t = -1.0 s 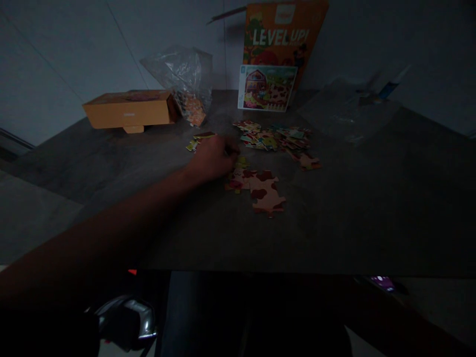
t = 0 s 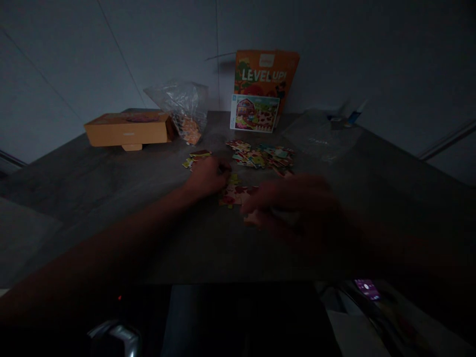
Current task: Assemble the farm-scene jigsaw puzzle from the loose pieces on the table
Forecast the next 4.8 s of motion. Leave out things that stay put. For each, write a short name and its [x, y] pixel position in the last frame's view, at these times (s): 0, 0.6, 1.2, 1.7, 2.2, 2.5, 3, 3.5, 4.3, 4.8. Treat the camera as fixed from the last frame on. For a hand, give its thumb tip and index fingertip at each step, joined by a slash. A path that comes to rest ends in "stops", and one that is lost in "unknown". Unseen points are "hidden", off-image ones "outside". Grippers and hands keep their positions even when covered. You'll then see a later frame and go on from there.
left hand: [227, 172]/[231, 172] [223, 169]/[231, 168] [222, 161]/[229, 158] [216, 163]/[224, 160] [213, 159]/[222, 160] [220, 162]/[228, 162] [230, 171]/[238, 174] [233, 178]/[237, 178] [238, 180]/[242, 178] [251, 212]/[256, 192]
right hand: [251, 203]/[246, 200] [278, 175]/[267, 180] [285, 168]/[273, 168] [269, 186]/[258, 186] [281, 158]/[272, 157] [270, 172]/[261, 170] [262, 178]/[255, 177] [261, 168]/[262, 164] [263, 165]/[263, 168] [261, 163]/[262, 166]

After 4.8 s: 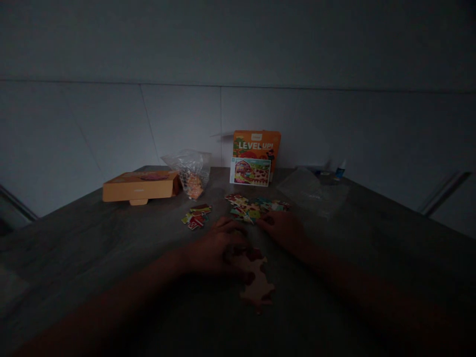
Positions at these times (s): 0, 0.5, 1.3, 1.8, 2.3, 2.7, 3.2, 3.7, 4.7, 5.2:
green and cream puzzle piece: [252, 212] [252, 212] [252, 213] [249, 209] [242, 215] [227, 211] [217, 210] [216, 208] hidden hidden
teal and yellow puzzle piece: hidden hidden hidden hidden hidden hidden [246, 217] [245, 220] [239, 222] [233, 218]
left hand: [248, 283]/[253, 254] [249, 281]/[253, 252] [249, 282]/[253, 252] [245, 253]/[244, 225] [235, 229]/[236, 205] [225, 211]/[224, 214] [216, 211]/[213, 204] [232, 217]/[234, 212] [237, 225]/[234, 224] [233, 217]/[228, 220]
right hand: [257, 219]/[260, 222] [258, 219]/[257, 209] [258, 221]/[256, 210] [255, 221]/[255, 217] [252, 229]/[251, 225] [253, 223]/[253, 214] [254, 226]/[254, 221] [255, 227]/[253, 225] [251, 226]/[247, 223] [254, 224]/[247, 207]

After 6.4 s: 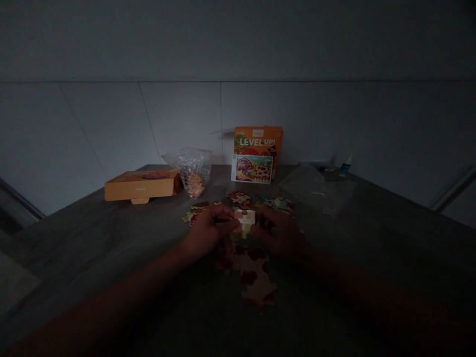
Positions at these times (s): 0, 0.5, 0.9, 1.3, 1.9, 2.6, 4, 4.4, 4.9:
orange-yellow puzzle piece with white fence: [245, 220] [248, 219] [249, 224] [249, 228] [269, 263] [262, 240] [215, 208] stops
brown and green puzzle piece with white fence: hidden hidden hidden hidden hidden hidden [278, 209] [274, 210] [245, 225]
left hand: [243, 224]/[239, 219] [243, 226]/[243, 223] [246, 236]/[241, 233] [248, 242]/[240, 239] [251, 283]/[257, 261] [252, 265]/[262, 229] [223, 208]/[220, 206] [231, 212]/[230, 210] [245, 228]/[241, 217]
right hand: [254, 226]/[252, 220] [257, 217]/[255, 220] [257, 216]/[253, 219] [255, 220]/[253, 227] [270, 252]/[281, 257] [263, 233]/[273, 242] [273, 218]/[278, 206] [267, 221]/[271, 195] [252, 241]/[250, 210]

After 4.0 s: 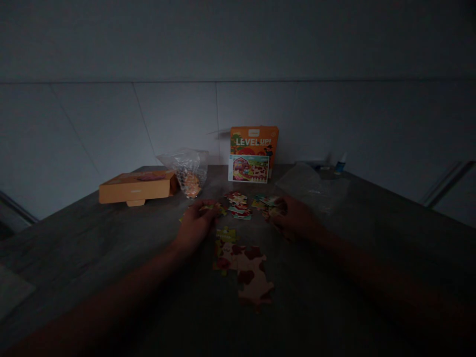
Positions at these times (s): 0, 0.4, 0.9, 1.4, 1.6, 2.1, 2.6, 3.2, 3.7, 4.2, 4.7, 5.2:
brown and green puzzle piece with white fence: [274, 208] [271, 209] [241, 225] [246, 224] [250, 222] [249, 229] [235, 213] [220, 207] stops
cow-patterned puzzle piece: hidden hidden hidden hidden hidden hidden [290, 232] [290, 232] [290, 232] [283, 233] [259, 226] [253, 235]
left hand: [220, 208]/[217, 206] [228, 212]/[227, 209] [241, 227]/[238, 216] [243, 226]/[243, 225] [241, 224]/[241, 228] [237, 231]/[240, 234] [225, 215]/[225, 219] [212, 210]/[213, 212] [211, 211]/[210, 206] [215, 211]/[214, 209] [237, 229]/[242, 211] [240, 236]/[252, 230]
right hand: [270, 217]/[275, 204] [264, 220]/[267, 194] [249, 241]/[246, 209] [250, 239]/[243, 210] [255, 236]/[246, 210] [257, 242]/[245, 214] [284, 200]/[280, 195] [276, 211]/[279, 210] [277, 211]/[281, 210] [283, 241]/[300, 242] [262, 233]/[256, 215] [261, 237]/[246, 223]

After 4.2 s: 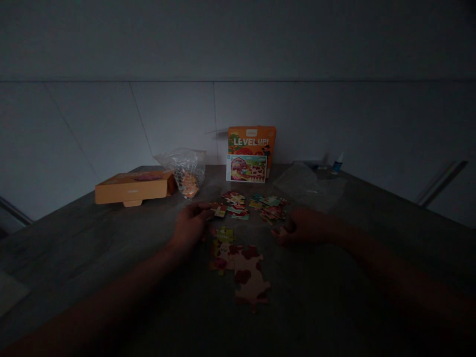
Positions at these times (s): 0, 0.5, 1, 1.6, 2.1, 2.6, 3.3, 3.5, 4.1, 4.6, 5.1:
cow-patterned puzzle piece: [280, 232] [256, 226] [250, 235] [269, 255] [273, 254] [268, 256] [265, 254] [265, 252] [264, 253] [263, 253] [263, 267]
left hand: [213, 210]/[211, 208] [234, 229]/[239, 211] [237, 236]/[249, 229] [236, 247]/[243, 249] [237, 248]/[244, 252] [237, 250]/[244, 254] [237, 250]/[245, 255] [237, 250]/[245, 255] [239, 252]/[245, 255] [240, 284]/[248, 278] [241, 271]/[245, 271]
right hand: [280, 241]/[296, 241] [258, 233]/[253, 215] [258, 237]/[244, 223] [272, 249]/[260, 244] [275, 251]/[259, 249] [270, 251]/[256, 232] [260, 254]/[261, 238] [260, 254]/[267, 243] [266, 265]/[268, 244] [266, 267]/[269, 250] [265, 281]/[261, 260]

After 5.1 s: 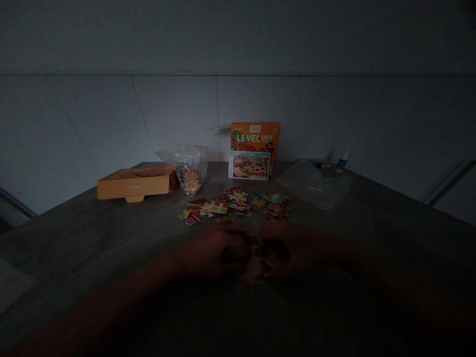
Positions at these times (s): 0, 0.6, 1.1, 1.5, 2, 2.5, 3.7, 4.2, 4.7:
cow-patterned puzzle piece: [266, 265] hidden hidden hidden [271, 268] [276, 269] stops
pink and red puzzle piece: hidden [275, 210] [275, 210] [275, 210] [275, 210] [275, 210] [277, 210] [274, 208] [256, 209]
left hand: [244, 268]/[248, 268] [243, 267]/[248, 265] [243, 269]/[248, 266] [242, 268]/[246, 267] [242, 269]/[249, 266] [242, 269]/[247, 266] [242, 269]/[247, 266] [242, 269]/[249, 265] [243, 246]/[247, 223]
right hand: [269, 279]/[264, 258] [269, 287]/[268, 267] [272, 285]/[266, 275] [270, 281]/[268, 269] [265, 274]/[269, 263] [271, 260]/[269, 256] [271, 216]/[273, 212] [274, 213]/[276, 212] [261, 219]/[263, 207]

